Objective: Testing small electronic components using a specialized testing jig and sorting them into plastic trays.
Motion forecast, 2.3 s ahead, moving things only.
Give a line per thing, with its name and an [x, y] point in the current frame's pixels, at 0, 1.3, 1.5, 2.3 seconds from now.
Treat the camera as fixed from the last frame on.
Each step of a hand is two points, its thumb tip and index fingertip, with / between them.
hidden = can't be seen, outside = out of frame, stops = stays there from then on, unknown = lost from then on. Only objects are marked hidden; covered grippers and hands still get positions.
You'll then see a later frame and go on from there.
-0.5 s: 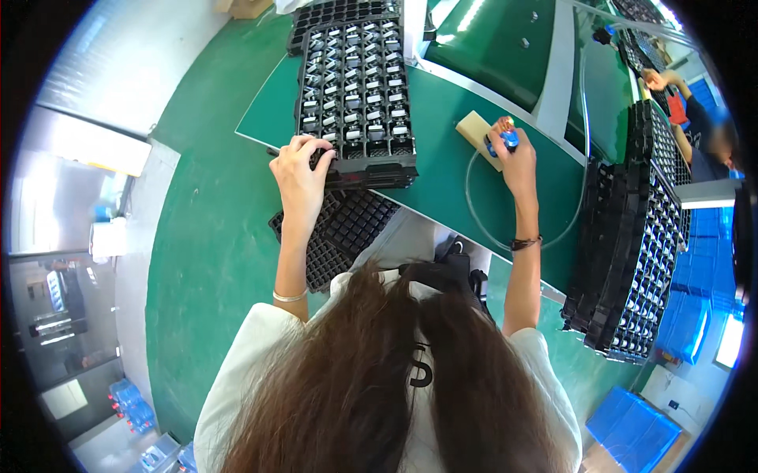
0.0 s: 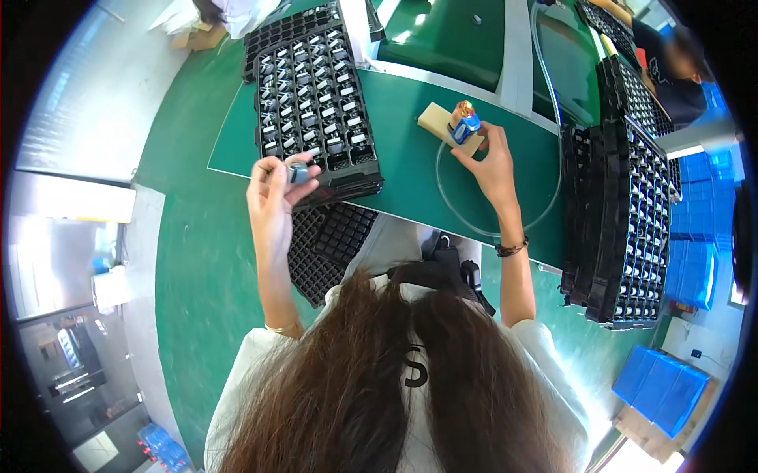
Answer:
blue and clear testing jig: [464, 123] [494, 38] [490, 99] [470, 197]
small silver and black electronic component: [297, 174] [415, 178] [411, 162] [433, 198]
left hand: [280, 165]/[287, 163] [409, 184]/[417, 165] [406, 165]/[410, 144] [431, 204]/[421, 170]
right hand: [458, 152]/[479, 126] [479, 29]/[490, 29] [496, 75]/[490, 69] [471, 185]/[466, 169]

